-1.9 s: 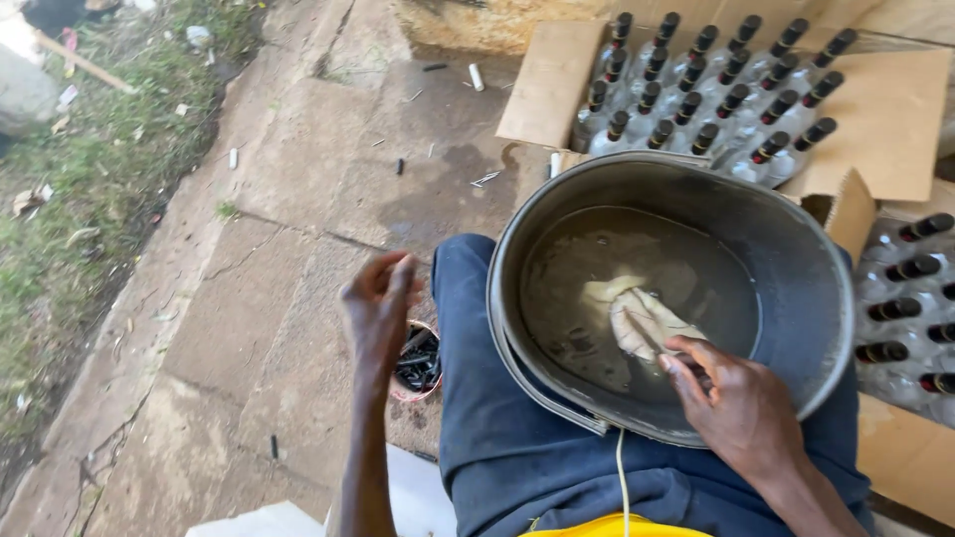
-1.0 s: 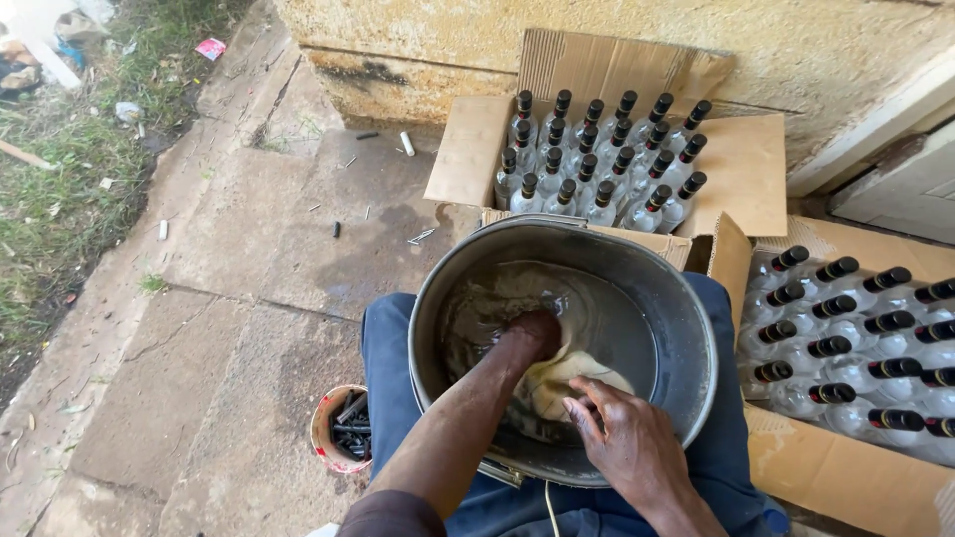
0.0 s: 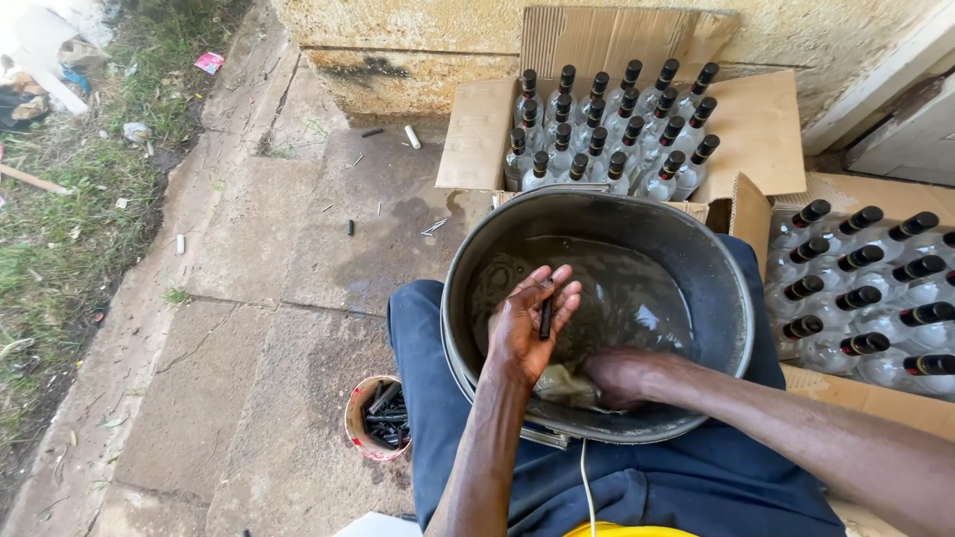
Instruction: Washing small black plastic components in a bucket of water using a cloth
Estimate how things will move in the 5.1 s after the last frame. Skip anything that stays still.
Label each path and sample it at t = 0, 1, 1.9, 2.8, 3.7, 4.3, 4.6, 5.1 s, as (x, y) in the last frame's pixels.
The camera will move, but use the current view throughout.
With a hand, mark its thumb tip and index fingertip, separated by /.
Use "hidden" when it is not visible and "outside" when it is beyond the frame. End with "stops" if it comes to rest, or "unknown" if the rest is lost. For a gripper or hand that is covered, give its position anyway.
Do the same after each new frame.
cream cloth: (564, 385) (579, 250) (592, 296) (588, 357) (588, 357) (596, 358) (586, 356) (575, 364)
small black plastic tube: (546, 316) (584, 305) hidden (520, 254) (579, 235) (505, 232) (464, 231) (340, 381)
left hand: (547, 286)/(546, 272) (534, 248)/(582, 260) (571, 263)/(580, 260) (528, 250)/(518, 245) (589, 235)/(574, 223) (491, 222)/(502, 229) (441, 229)/(436, 225) (325, 381)/(312, 380)
right hand: (602, 402)/(600, 388) (603, 251)/(605, 227) (588, 287)/(589, 265) (583, 319)/(579, 324) (618, 333)/(603, 309) (617, 361)/(610, 347) (626, 363)/(619, 349) (624, 377)/(617, 350)

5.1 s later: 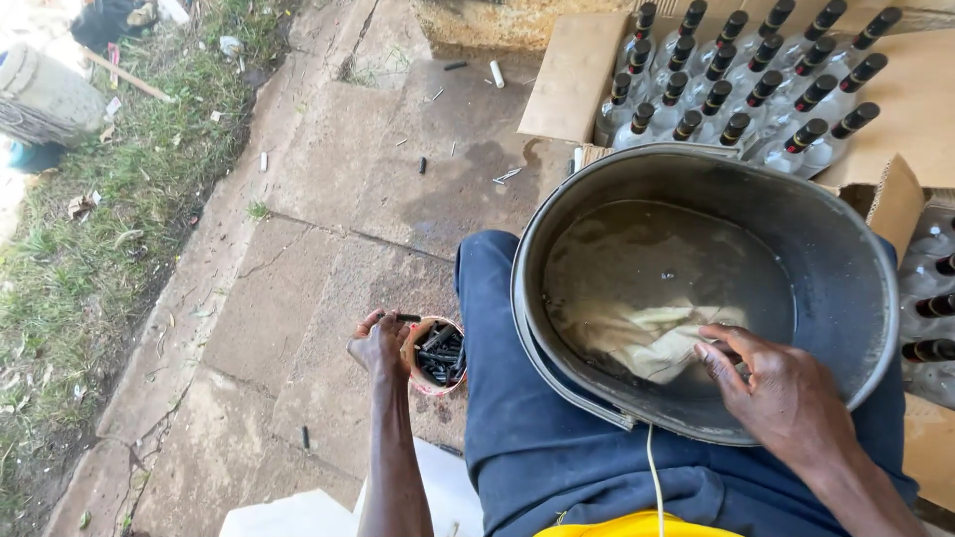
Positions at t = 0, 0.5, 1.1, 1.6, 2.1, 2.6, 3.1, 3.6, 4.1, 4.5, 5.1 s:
cream cloth: (657, 340) (654, 333) (635, 344) (745, 312) (734, 293) (682, 252) (707, 254) (708, 264) (688, 349) (692, 246) (696, 271)
small clear plastic tube: hidden hidden hidden hidden hidden hidden (711, 291) (639, 252) (642, 258) (658, 260) (686, 263)
left hand: (391, 315)/(379, 313) (403, 254)/(388, 253) (671, 247)/(664, 244) (677, 318)/(674, 302) (653, 297)/(657, 294) (676, 291)/(685, 288) (724, 307)/(720, 290) (636, 263)/(628, 241) (634, 242)/(632, 256) (670, 230)/(680, 233) (691, 265)/(707, 268)
right hand: (713, 362)/(707, 332) (695, 370)/(693, 332) (665, 376)/(670, 367) (748, 329)/(764, 311) (749, 294)/(763, 306) (687, 255)/(717, 215) (740, 209)/(714, 224) (695, 236)/(710, 215) (677, 363)/(663, 345) (668, 278)/(685, 263) (713, 227)/(722, 224)

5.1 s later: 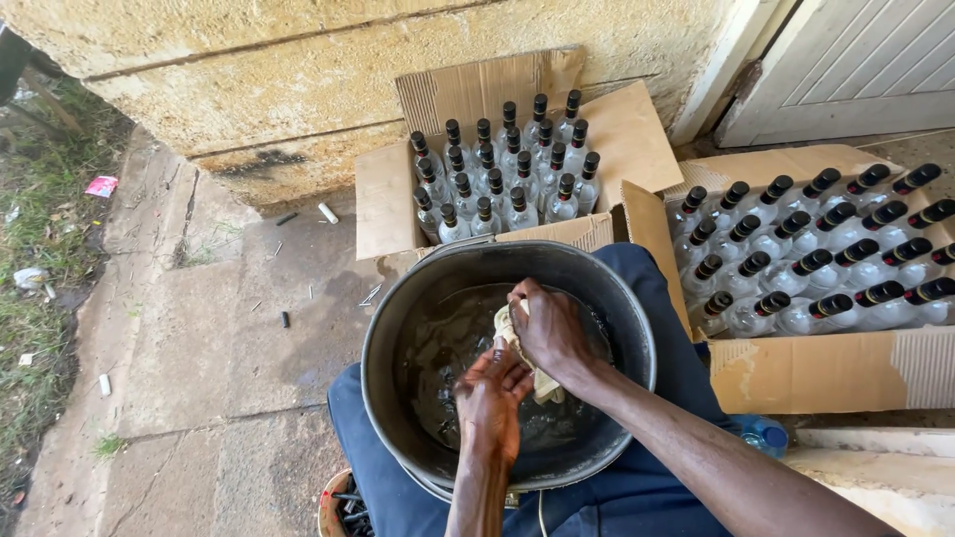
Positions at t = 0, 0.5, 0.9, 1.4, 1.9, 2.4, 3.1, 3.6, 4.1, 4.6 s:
cream cloth: (518, 343) (538, 358) (559, 381) (501, 327) (517, 364) (524, 397) (522, 426) (531, 425) (529, 420) (534, 415)
small clear plastic tube: (500, 346) (461, 333) (462, 323) (459, 317) (455, 306) (351, 370) (229, 446) outside hidden hidden
left hand: (503, 347)/(518, 342) (470, 331)/(464, 337) (460, 322)/(471, 327) (484, 321)/(495, 317) (469, 305)/(454, 298) (444, 304)/(435, 288) (235, 464)/(209, 470) outside (298, 376)/(301, 365) (540, 316)/(529, 315)
right hand: (513, 304)/(519, 299) (513, 332)/(523, 323) (537, 384)/(541, 373) (498, 314)/(520, 327) (520, 378)/(535, 375) (550, 397)/(549, 381) (544, 412)/(530, 384) (547, 417)/(544, 389) (549, 406)/(542, 383) (548, 391)/(545, 375)

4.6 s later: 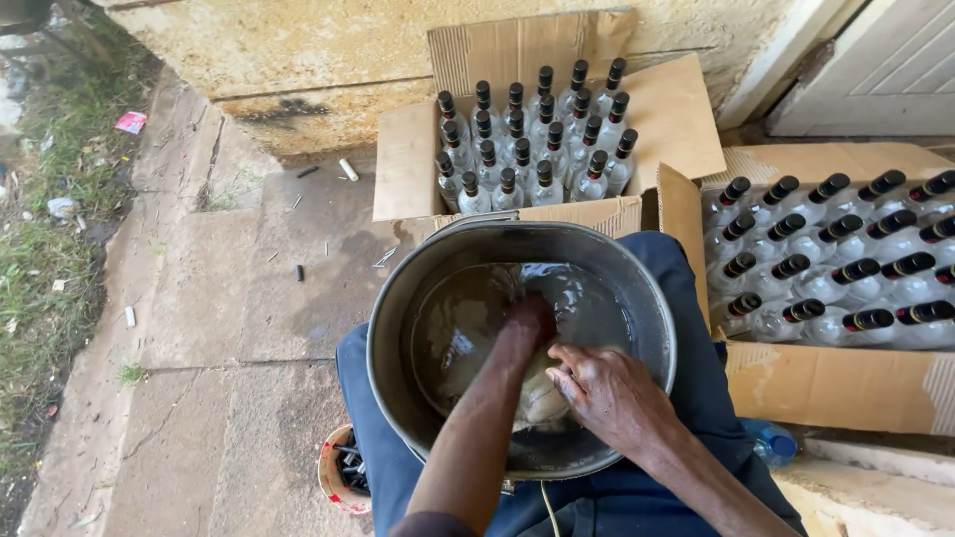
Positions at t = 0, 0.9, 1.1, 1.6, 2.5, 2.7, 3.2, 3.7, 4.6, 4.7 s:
cream cloth: (543, 397) (548, 416) (525, 399) (535, 383) (485, 316) (501, 314) (525, 310) (500, 323) (512, 305) (517, 313)
bunch of black plastic tubes: hidden hidden (502, 332) (457, 333) hidden hidden (489, 342) (484, 345) (475, 351) (476, 347)
left hand: (555, 294)/(544, 292) (568, 366)/(560, 366) (518, 347)/(514, 339) (466, 325)/(453, 310) (469, 309)/(484, 306) (476, 311)/(498, 306) (506, 338)/(515, 321) (491, 341)/(503, 329) (455, 327)/(463, 335) (456, 327)/(464, 331)
right hand: (559, 374)/(558, 356) (564, 366)/(561, 351) (560, 372)/(556, 346) (539, 363)/(534, 331) (502, 336)/(502, 271) (496, 319)/(510, 281) (523, 286)/(531, 285) (502, 334)/(502, 299) (515, 290)/(508, 273) (524, 306)/(514, 297)

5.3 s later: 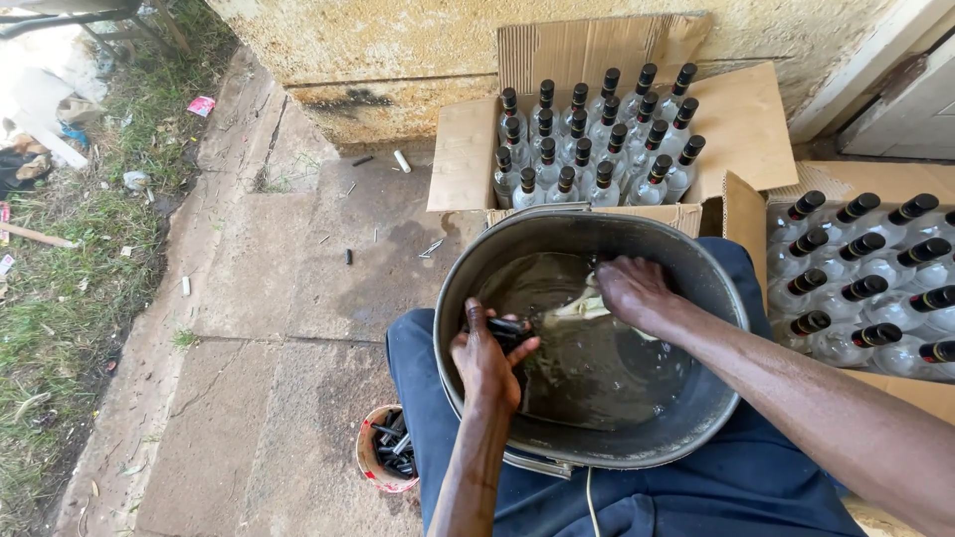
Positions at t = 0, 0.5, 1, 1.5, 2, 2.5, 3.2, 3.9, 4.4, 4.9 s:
cream cloth: (586, 303) (607, 341) (541, 286) (597, 288) (586, 292) (579, 292) (557, 275) (585, 299) (606, 288) (580, 348)
bunch of black plastic tubes: (506, 330) (530, 310) (536, 319) (542, 328) (533, 336) (538, 327) (547, 328) (556, 322) (534, 342) (518, 319)
left hand: (469, 300)/(491, 317) (491, 284)/(511, 287) (539, 306)/(551, 288) (510, 297)/(525, 300) (538, 308)/(537, 290) (543, 310)/(537, 289) (543, 297)/(550, 284) (557, 300)/(557, 285) (526, 305)/(520, 297) (489, 298)/(504, 299)
right hand: (602, 291)/(612, 301) (592, 340)/(580, 327) (544, 278)/(570, 276) (607, 243)/(606, 259) (598, 306)/(604, 296) (596, 309)/(601, 304) (553, 302)/(557, 306) (604, 249)/(600, 257) (613, 255)/(610, 249) (581, 353)/(595, 350)

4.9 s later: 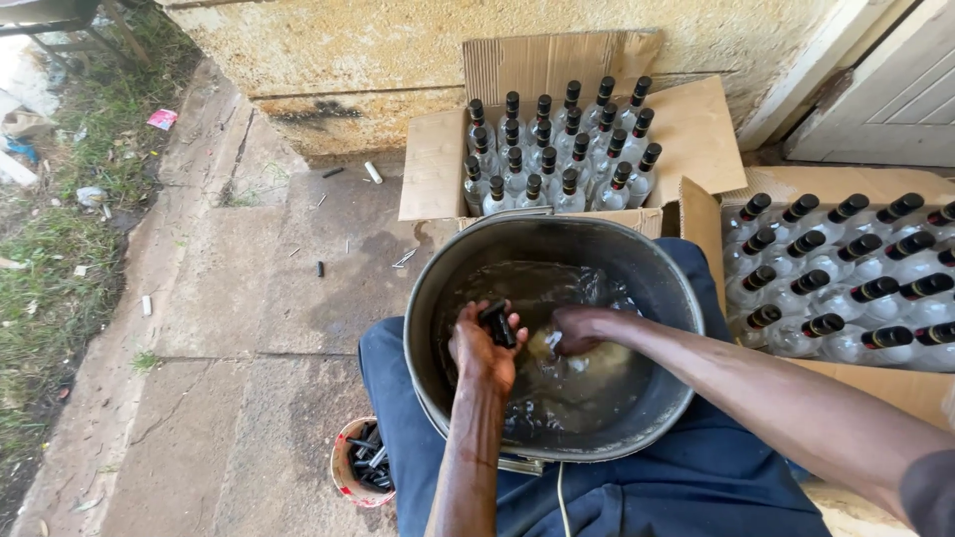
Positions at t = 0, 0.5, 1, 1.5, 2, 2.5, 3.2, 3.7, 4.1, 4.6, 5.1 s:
cream cloth: (560, 351) (500, 299) (579, 357) (596, 363) (579, 376) (565, 387) (548, 398) (542, 398) (527, 393) (577, 402) (511, 361)
bunch of black plastic tubes: (497, 324) (501, 318) (506, 311) (506, 238) (529, 315) (499, 306) (323, 468) hidden hidden hidden hidden
left hand: (467, 304)/(483, 305) (494, 308)/(502, 300) (512, 309)/(498, 286) (519, 246)/(507, 202) (545, 322)/(537, 302) (502, 318)/(488, 302) (304, 463)/(301, 459) (299, 438)/(300, 437) (504, 298)/(496, 271) (572, 327)/(562, 327) (588, 383)/(581, 383)
right hand: (560, 356)/(573, 352) (505, 300)/(519, 297) (587, 370)/(590, 364) (595, 395)/(594, 374) (598, 386)/(599, 378) (598, 388)/(601, 379) (600, 399)/(600, 376) (602, 400)/(598, 378) (585, 385)/(584, 378) (595, 382)/(597, 374) (594, 383)/(595, 376)

